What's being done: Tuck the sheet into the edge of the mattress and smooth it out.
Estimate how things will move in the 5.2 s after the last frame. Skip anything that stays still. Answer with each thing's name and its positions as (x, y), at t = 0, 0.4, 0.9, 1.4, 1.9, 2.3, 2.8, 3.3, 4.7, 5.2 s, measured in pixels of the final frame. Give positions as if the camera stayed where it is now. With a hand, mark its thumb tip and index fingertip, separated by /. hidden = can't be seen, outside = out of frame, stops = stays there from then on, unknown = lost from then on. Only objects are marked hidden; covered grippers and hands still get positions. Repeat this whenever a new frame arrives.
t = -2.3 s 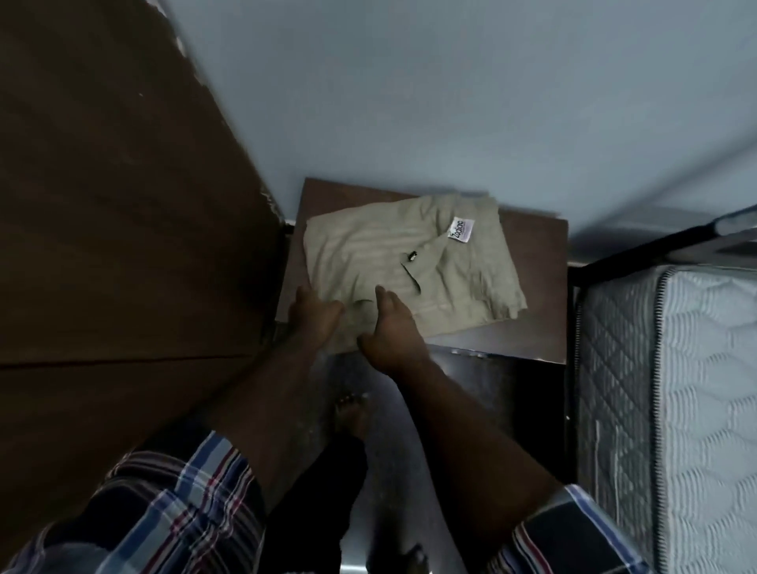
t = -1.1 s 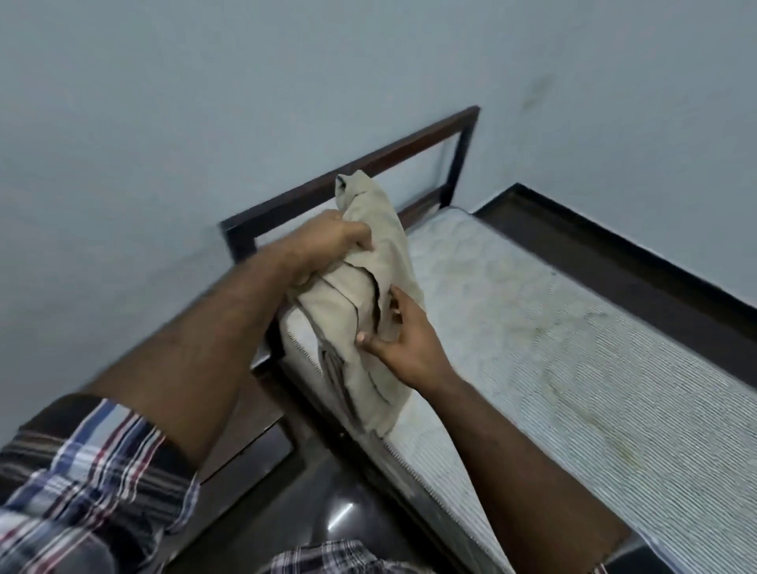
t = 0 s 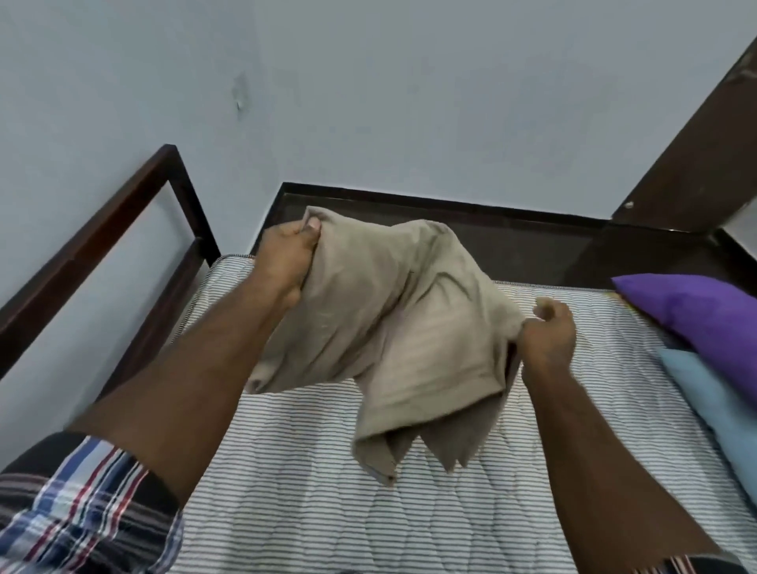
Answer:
beige bed sheet: (408, 331) (417, 302) (392, 331) (419, 330) (398, 352) (438, 341) (402, 362) (407, 373) (402, 390) (405, 365)
left hand: (319, 221)/(332, 236) (413, 222)/(425, 228) (352, 208)/(358, 204) (378, 238)/(378, 242) (352, 242)/(363, 252) (319, 233)/(328, 241) (400, 246)/(410, 240) (380, 299)/(376, 286) (377, 306)/(384, 311) (360, 290)/(344, 303)
right hand: (524, 323)/(526, 304) (370, 334)/(387, 326) (457, 308)/(451, 318) (425, 253)/(438, 234) (513, 331)/(504, 326) (596, 301)/(597, 292) (412, 335)/(408, 337) (408, 294)/(428, 280) (432, 303)/(426, 296) (533, 290)/(522, 275)

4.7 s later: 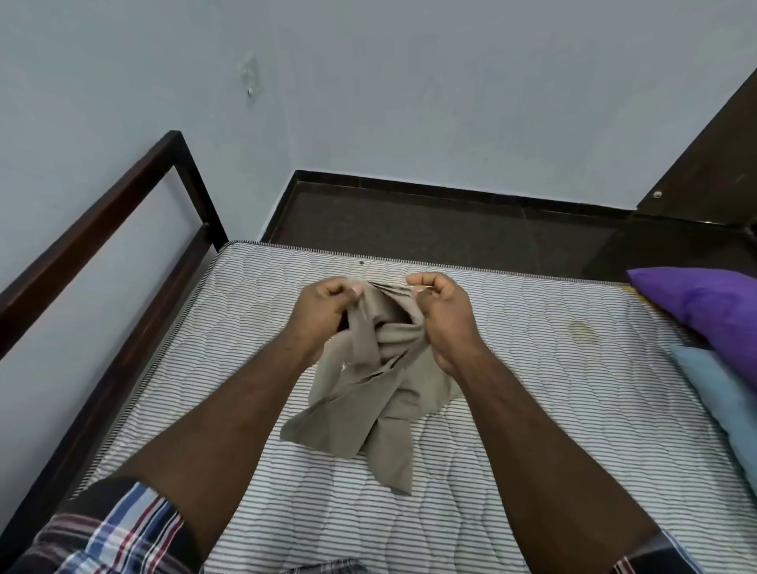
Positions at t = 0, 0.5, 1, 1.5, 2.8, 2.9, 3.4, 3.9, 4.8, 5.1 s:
beige bed sheet: (378, 376) (384, 352) (377, 384) (387, 392) (385, 397) (386, 397) (390, 395) (392, 374) (370, 411) (364, 392)
left hand: (358, 291)/(364, 296) (340, 275)/(324, 287) (381, 294)/(384, 302) (366, 351)/(366, 354) (358, 351)/(364, 350) (360, 348)/(365, 347) (372, 385)/(374, 377) (303, 299)/(306, 299) (379, 321)/(384, 279) (365, 254)/(356, 273)
right hand: (413, 289)/(406, 282) (520, 278)/(510, 263) (394, 310)/(388, 302) (384, 322)/(400, 313) (408, 356)/(408, 359) (407, 354)/(409, 358) (396, 328)/(393, 323) (469, 312)/(463, 308) (372, 289)/(370, 301) (385, 343)/(396, 334)

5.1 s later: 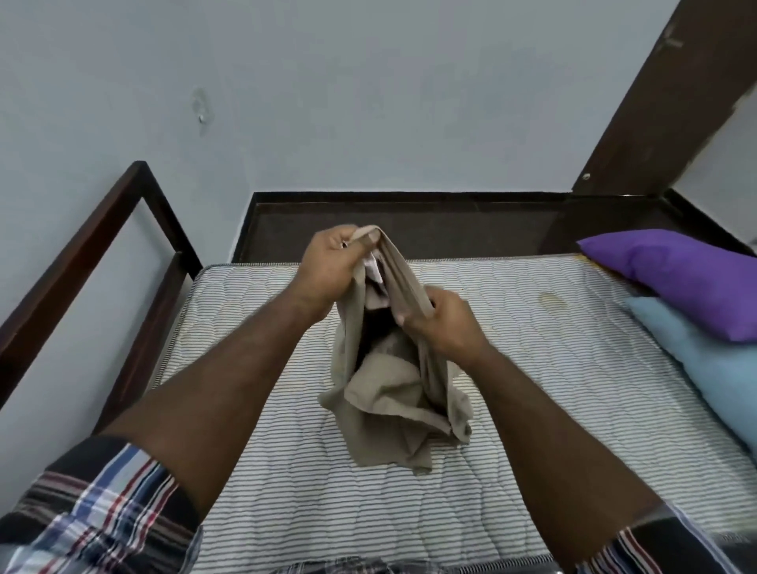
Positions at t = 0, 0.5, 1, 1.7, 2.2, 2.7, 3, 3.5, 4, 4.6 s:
beige bed sheet: (393, 361) (401, 351) (457, 242) (452, 346) (444, 329) (441, 336) (429, 304) (467, 167) (434, 276) (420, 378)
left hand: (377, 237)/(373, 254) (277, 215)/(290, 242) (266, 129)/(274, 172) (429, 210)/(403, 203) (431, 173)/(430, 187) (449, 275)/(450, 233) (391, 177)/(393, 187) (230, 49)/(243, 62) (285, 188)/(290, 191) (299, 207)/(320, 230)
right hand: (401, 318)/(409, 309) (514, 340)/(514, 343) (561, 208)/(552, 216) (456, 218)/(448, 221) (448, 303)/(457, 309) (430, 242)/(438, 257) (452, 315)/(457, 313) (694, 118)/(695, 84) (644, 194)/(640, 184) (342, 293)/(348, 295)

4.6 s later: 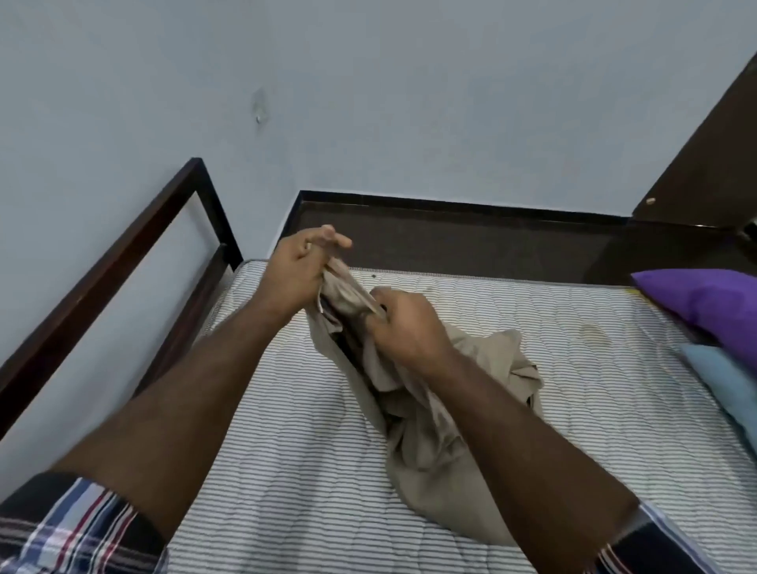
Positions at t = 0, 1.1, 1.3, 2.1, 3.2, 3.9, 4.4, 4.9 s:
beige bed sheet: (432, 414) (386, 434) (404, 432) (406, 416) (424, 296) (399, 396) (374, 402) (374, 347)
left hand: (330, 223)/(348, 247) (250, 368)/(271, 348) (286, 376)/(306, 363) (280, 300)/(291, 309) (249, 188)/(277, 181) (348, 279)/(352, 275) (290, 254)/(325, 253) (212, 222)/(237, 201)
right hand: (363, 314)/(369, 316) (313, 355)/(299, 324) (313, 380)/(295, 371) (325, 350)/(325, 347) (622, 129)/(616, 99) (329, 237)/(326, 234) (354, 351)/(356, 354) (490, 263)/(477, 240)

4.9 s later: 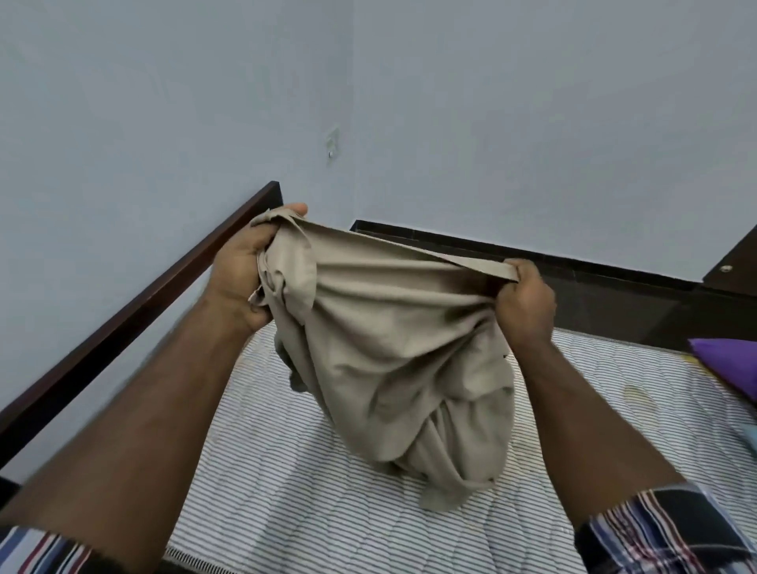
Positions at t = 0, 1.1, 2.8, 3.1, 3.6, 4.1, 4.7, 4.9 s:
beige bed sheet: (396, 349) (419, 356) (433, 414) (433, 415) (454, 395) (460, 417) (455, 412) (456, 409)
left hand: (284, 225)/(305, 211) (295, 228)/(304, 223) (405, 450)/(403, 443) (391, 478)/(385, 473) (340, 454)/(335, 430) (382, 460)/(380, 461) (381, 486)/(379, 453) (390, 471)/(386, 438)
right hand: (513, 292)/(503, 271) (588, 204)/(579, 196) (472, 514)/(477, 512) (450, 504)/(451, 502) (594, 340)/(589, 339) (480, 509)/(479, 503) (480, 446)/(479, 440) (479, 409)/(482, 404)

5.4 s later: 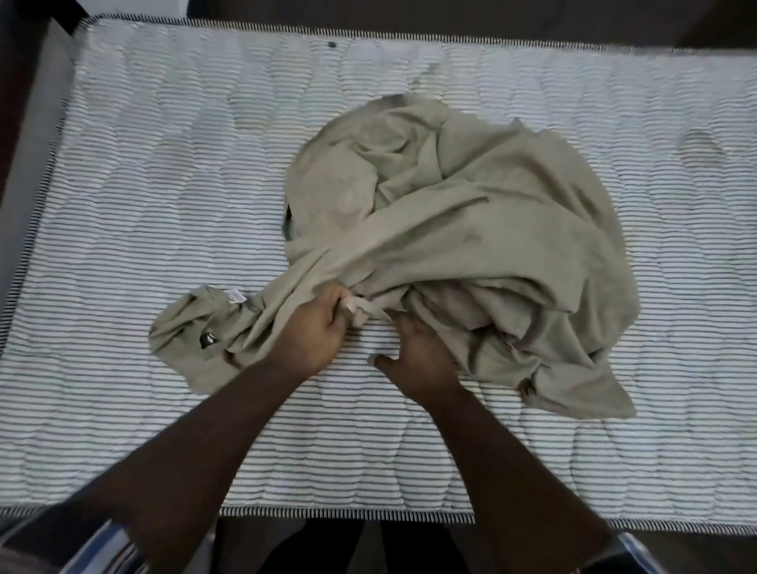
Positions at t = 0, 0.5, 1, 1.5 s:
beige bed sheet: (444, 249) (413, 330) (369, 251) hidden
left hand: (348, 302)/(347, 308) outside unknown
right hand: (371, 357)/(387, 322) (626, 427)/(616, 409) unknown

